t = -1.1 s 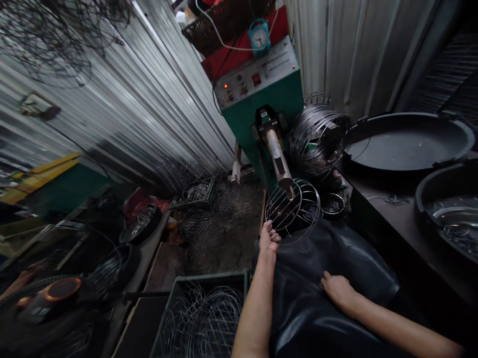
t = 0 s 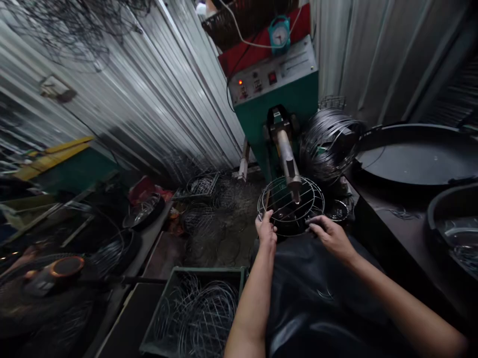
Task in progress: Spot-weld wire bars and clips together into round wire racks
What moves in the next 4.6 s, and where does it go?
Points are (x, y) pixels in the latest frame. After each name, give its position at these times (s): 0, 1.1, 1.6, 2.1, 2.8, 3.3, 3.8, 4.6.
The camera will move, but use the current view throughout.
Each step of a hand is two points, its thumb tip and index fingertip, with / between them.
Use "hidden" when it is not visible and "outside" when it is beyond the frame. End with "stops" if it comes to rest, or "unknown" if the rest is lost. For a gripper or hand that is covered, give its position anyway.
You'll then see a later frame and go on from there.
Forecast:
round wire rack: (291, 205) (283, 198) (283, 198) (284, 198) (282, 209) (282, 210) (284, 211) (279, 210)
left hand: (271, 209)/(265, 214) (267, 200)/(261, 205) (267, 198)/(263, 205) (261, 191)/(260, 197) (258, 207)/(257, 214) (262, 207)/(260, 215) (264, 209)/(261, 216) (262, 214)/(258, 219)
right hand: (312, 224)/(310, 224) (300, 212)/(300, 213) (298, 207)/(299, 210) (314, 275)/(313, 275) (327, 285)/(325, 284) (321, 296)/(317, 299) (323, 298)/(319, 301) (351, 274)/(351, 273)

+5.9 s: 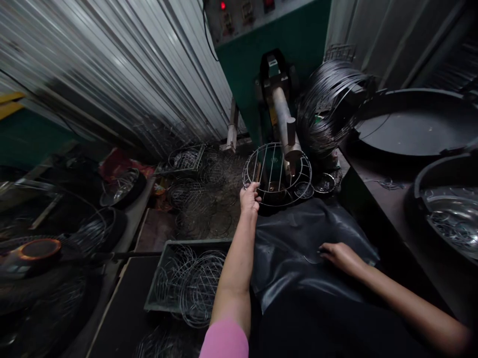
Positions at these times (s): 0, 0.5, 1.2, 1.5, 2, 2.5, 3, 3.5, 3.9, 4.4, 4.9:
right hand: (325, 254)/(321, 256) (311, 260)/(310, 265) (299, 189)/(299, 189) (295, 186)/(295, 188) (295, 182)/(295, 186) (294, 177)/(295, 181) (297, 176)/(296, 179) (296, 179)/(296, 180) (298, 180)/(297, 181) (296, 176)/(297, 179) (298, 176)/(298, 177)

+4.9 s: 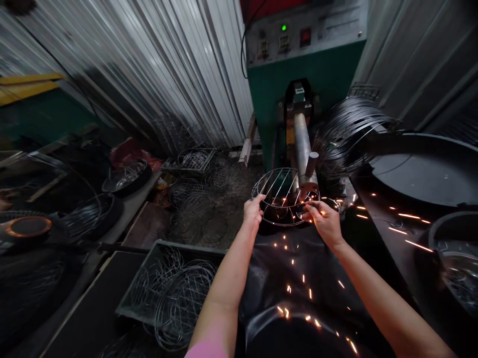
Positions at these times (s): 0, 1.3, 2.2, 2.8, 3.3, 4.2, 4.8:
left hand: (265, 195)/(257, 201) (265, 203)/(258, 209) (268, 197)/(258, 198) (269, 192)/(261, 198) (266, 182)/(260, 186) (265, 192)/(259, 195) (268, 189)/(262, 194)
right hand: (308, 204)/(307, 204) (326, 245)/(328, 245) (306, 215)/(305, 216) (304, 205)/(303, 208) (321, 222)/(315, 218) (301, 212)/(299, 212) (304, 206)/(302, 207)

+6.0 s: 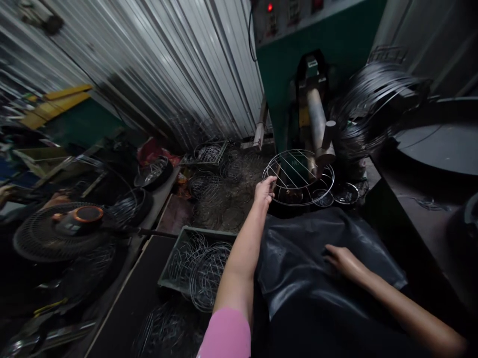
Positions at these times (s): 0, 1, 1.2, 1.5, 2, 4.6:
left hand: (276, 176)/(272, 181) (281, 177)/(273, 179) (280, 175)/(273, 178) (281, 174)/(272, 176) (281, 173)/(275, 177) (275, 196)/(276, 194)
right hand: (325, 254)/(322, 256) (323, 189)/(321, 192) (323, 188)/(321, 190) (321, 187)/(320, 190) (322, 182)/(321, 185) outside

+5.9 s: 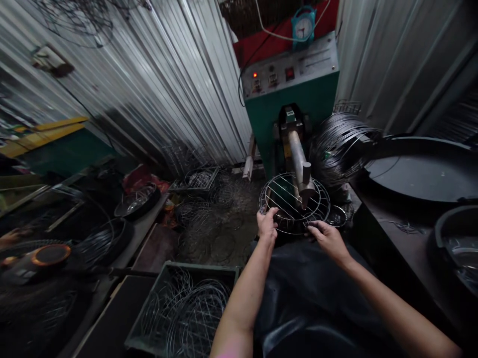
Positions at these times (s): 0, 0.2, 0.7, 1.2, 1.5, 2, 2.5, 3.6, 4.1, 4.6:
left hand: (277, 205)/(268, 208) (278, 204)/(269, 207) (276, 204)/(266, 206) (277, 200)/(269, 205) (277, 201)/(271, 207) (273, 200)/(267, 204) (277, 204)/(269, 204) (278, 201)/(272, 206) (271, 200)/(263, 199) (292, 209)/(294, 203)
right hand: (306, 225)/(305, 226) (309, 222)/(307, 223) (306, 219)/(304, 218) (306, 214)/(305, 216) (307, 214)/(305, 216) (300, 221)/(296, 220) (305, 218)/(302, 219) (307, 213)/(305, 214) (320, 224)/(317, 216) (350, 260)/(345, 254)

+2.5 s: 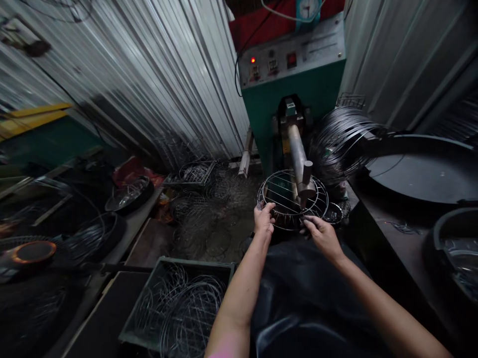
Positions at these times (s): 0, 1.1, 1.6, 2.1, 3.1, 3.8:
round wire rack: (293, 200) (291, 200) (292, 201) (295, 203) (292, 207) (289, 216)
left hand: (275, 203)/(266, 202) (275, 200)/(269, 205) (268, 199)/(260, 198) (289, 208)/(292, 202) (294, 224)/(291, 214) (298, 231)/(289, 226)
right hand: (303, 219)/(300, 219) (305, 214)/(303, 214) (319, 225)/(316, 217) (346, 260)/(342, 254) (343, 259)/(339, 253) (343, 259)/(339, 253)

